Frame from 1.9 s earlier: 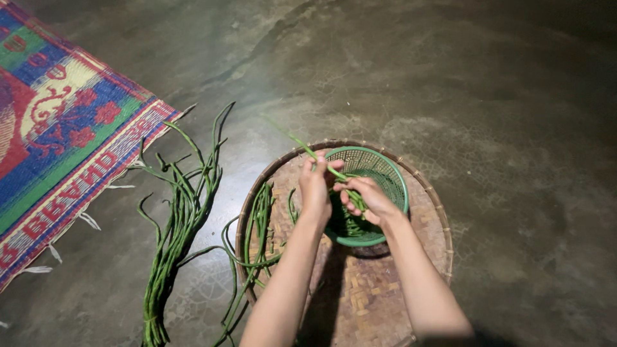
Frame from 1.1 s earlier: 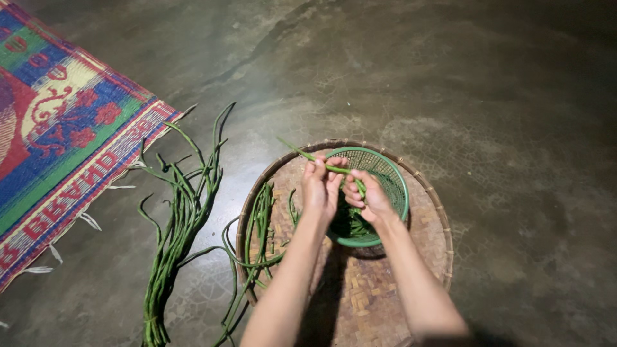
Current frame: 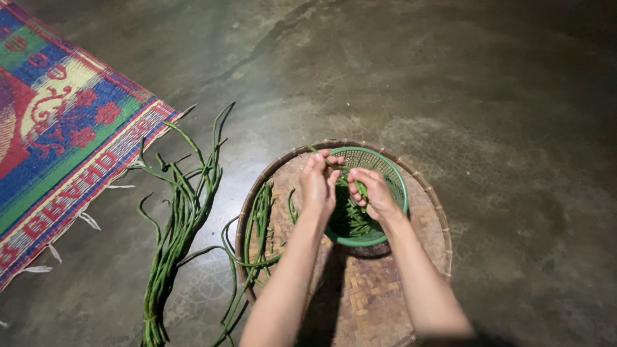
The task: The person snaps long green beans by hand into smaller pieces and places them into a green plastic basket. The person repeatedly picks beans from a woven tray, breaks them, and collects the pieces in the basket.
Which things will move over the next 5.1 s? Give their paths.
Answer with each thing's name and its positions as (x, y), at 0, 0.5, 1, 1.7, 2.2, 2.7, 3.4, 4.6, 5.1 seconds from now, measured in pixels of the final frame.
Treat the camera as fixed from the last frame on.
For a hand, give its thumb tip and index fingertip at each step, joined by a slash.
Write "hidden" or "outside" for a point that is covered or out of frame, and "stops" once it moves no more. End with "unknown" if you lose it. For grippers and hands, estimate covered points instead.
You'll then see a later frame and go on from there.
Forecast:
long green bean: (330, 162) (342, 167) (336, 165) (309, 162) hidden hidden hidden hidden hidden
long green bean: hidden hidden hidden hidden hidden (301, 266) (278, 239) (301, 250) (285, 196)
left hand: (317, 154)/(327, 151) (340, 167)/(350, 167) (336, 167)/(344, 163) (314, 167)/(320, 174) (294, 199)/(293, 198) (275, 197)/(269, 193) (293, 169)/(298, 167) (302, 159)/(306, 152) (326, 172)/(329, 190)
right hand: (355, 172)/(352, 180) (354, 175)/(349, 184) (348, 178)/(345, 187) (347, 176)/(347, 170) (288, 194)/(281, 188) (284, 189)/(279, 179) (304, 164)/(306, 173) (307, 212)/(301, 210) (351, 151)/(344, 156)

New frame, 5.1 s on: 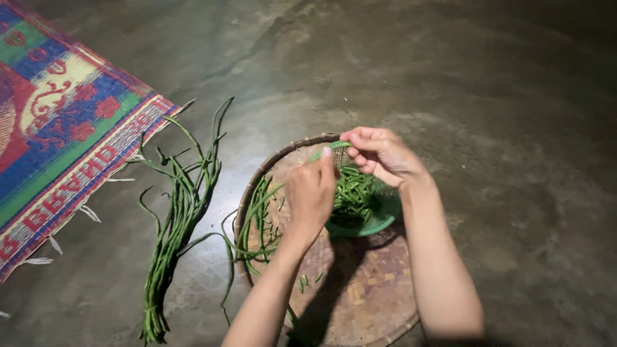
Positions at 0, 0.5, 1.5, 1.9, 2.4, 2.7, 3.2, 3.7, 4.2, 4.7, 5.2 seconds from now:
long green bean: (289, 178) (292, 88) (302, 136) (295, 137) (277, 124) (288, 93) (281, 124) (303, 137) (303, 141) (320, 137) (321, 147)
left hand: (329, 155)/(332, 174) (294, 114)/(316, 118) (308, 141)/(319, 147) (304, 143)/(314, 150) (317, 143)/(324, 148) (326, 148)/(333, 152) (301, 140)/(308, 148) (311, 145)/(315, 150) (306, 142)/(316, 141) (325, 152)/(335, 155) (320, 149)/(330, 146)
right hand: (353, 135)/(347, 140) (347, 167)/(350, 182) (354, 168)/(347, 176) (346, 178)/(342, 182) (341, 172)/(346, 176) (338, 174)/(341, 177) (331, 202)/(335, 206) (343, 161)/(338, 177) (347, 161)/(346, 172) (353, 161)/(349, 168) (345, 170)/(344, 180)

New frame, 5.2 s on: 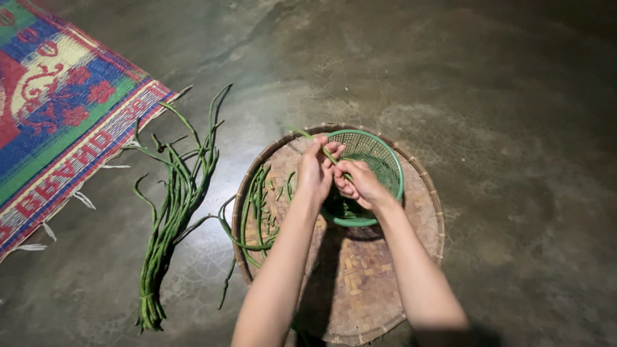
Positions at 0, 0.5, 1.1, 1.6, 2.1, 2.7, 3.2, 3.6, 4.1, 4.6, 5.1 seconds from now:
long green bean: (316, 143) (327, 136) (313, 142) (328, 151) (322, 133) (327, 127) (318, 138) (327, 133) (325, 141) (334, 150) (340, 156)
left hand: (316, 144)/(325, 141) (338, 150)/(348, 149) (317, 142)/(326, 140) (334, 154)/(334, 142) (324, 134)/(331, 128) (335, 142)/(345, 141) (325, 136)/(331, 135) (331, 146)/(343, 145) (315, 134)/(327, 134) (323, 140)/(331, 136) (339, 152)/(344, 157)
right hand: (341, 166)/(340, 176) (355, 160)/(348, 169) (371, 157)/(370, 163) (342, 169)/(341, 181) (348, 151)/(346, 160) (348, 145)/(343, 154) (355, 147)/(351, 154) (348, 148)/(340, 158) (368, 147)/(363, 153) (343, 158)/(342, 170) (351, 154)/(344, 165)

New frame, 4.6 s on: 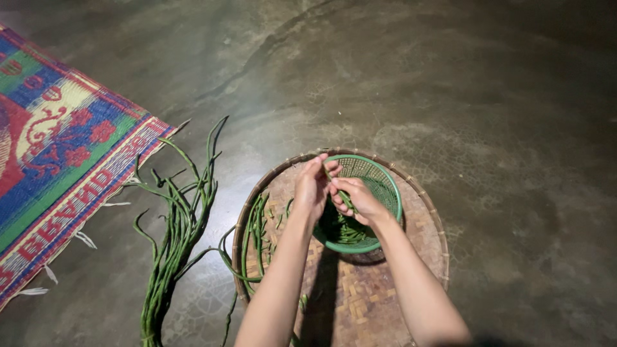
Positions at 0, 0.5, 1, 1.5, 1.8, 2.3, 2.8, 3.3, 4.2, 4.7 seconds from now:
long green bean: (327, 173) (333, 178) (305, 159) hidden hidden hidden hidden hidden hidden hidden
long green bean: (246, 279) (246, 279) (246, 279) (246, 279) (246, 279) (246, 279) (260, 247) (264, 232) (277, 229) (276, 196)
left hand: (316, 164)/(324, 159) (332, 174)/(337, 180) (307, 157)/(314, 159) (278, 205)/(277, 208) (298, 236)/(288, 230) (292, 222)/(289, 223) (312, 189)/(307, 188) (320, 179)/(319, 177) (326, 189)/(319, 178) (321, 171)/(326, 177)
right hand: (336, 181)/(336, 193) (344, 176)/(338, 188) (340, 172)/(335, 181) (292, 227)/(295, 225) (287, 212)/(285, 213) (309, 192)/(306, 190) (321, 175)/(318, 177) (339, 166)/(338, 178) (328, 167)/(333, 174) (333, 162)/(331, 176)

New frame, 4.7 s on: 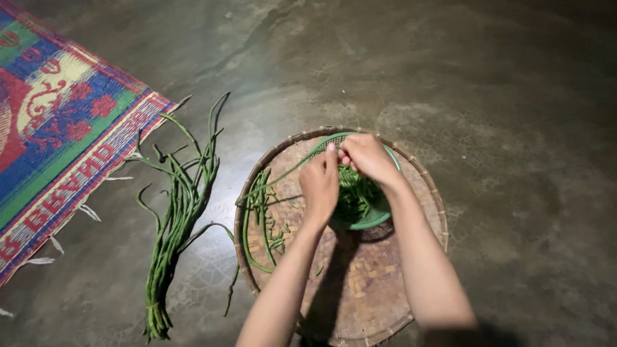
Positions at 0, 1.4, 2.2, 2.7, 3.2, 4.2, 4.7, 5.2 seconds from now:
long green bean: (289, 172) (294, 139) (297, 143) (298, 143) (296, 143) (303, 145) (312, 147) (311, 146)
left hand: (332, 150)/(336, 157) (314, 143)/(324, 137) (328, 148)/(338, 141) (323, 146)/(335, 143) (313, 135)/(326, 132) (317, 141)/(327, 136) (332, 150)/(338, 138) (320, 144)/(332, 143)
right hand: (344, 142)/(341, 156) (341, 156)/(339, 168) (340, 156)/(337, 167) (355, 149)/(348, 154) (344, 147)/(342, 154) (350, 149)/(347, 154) (340, 158)/(340, 168) (353, 151)/(351, 156)

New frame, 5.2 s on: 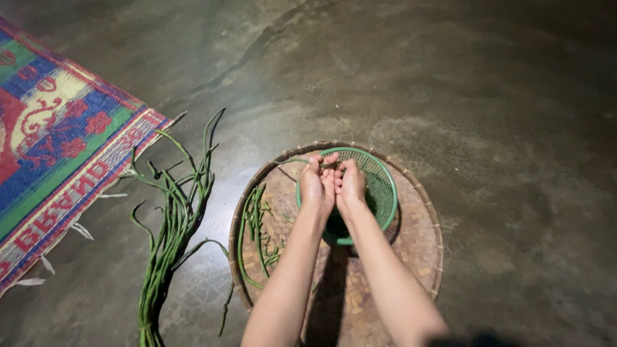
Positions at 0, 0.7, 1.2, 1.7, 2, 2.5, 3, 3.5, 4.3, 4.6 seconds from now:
long green bean: (301, 160) (316, 161) (314, 165) (316, 164) (316, 165) (313, 164) (325, 174) (313, 155) hidden hidden
left hand: (311, 158)/(323, 157) (322, 159)/(335, 152) (310, 156)/(320, 155) (309, 159)/(317, 152) (313, 155)/(324, 154) (305, 159)/(315, 153) (326, 167)/(337, 164) (313, 154)/(324, 159) (297, 204)/(286, 194) (308, 216)/(296, 213)
right hand: (344, 163)/(342, 168) (332, 167)/(328, 180) (354, 163)/(352, 166) (333, 172)/(332, 182) (353, 161)/(350, 165) (334, 172)/(333, 181) (335, 174)/(330, 182) (351, 159)/(346, 165) (330, 174)/(331, 170) (330, 175)/(328, 170)

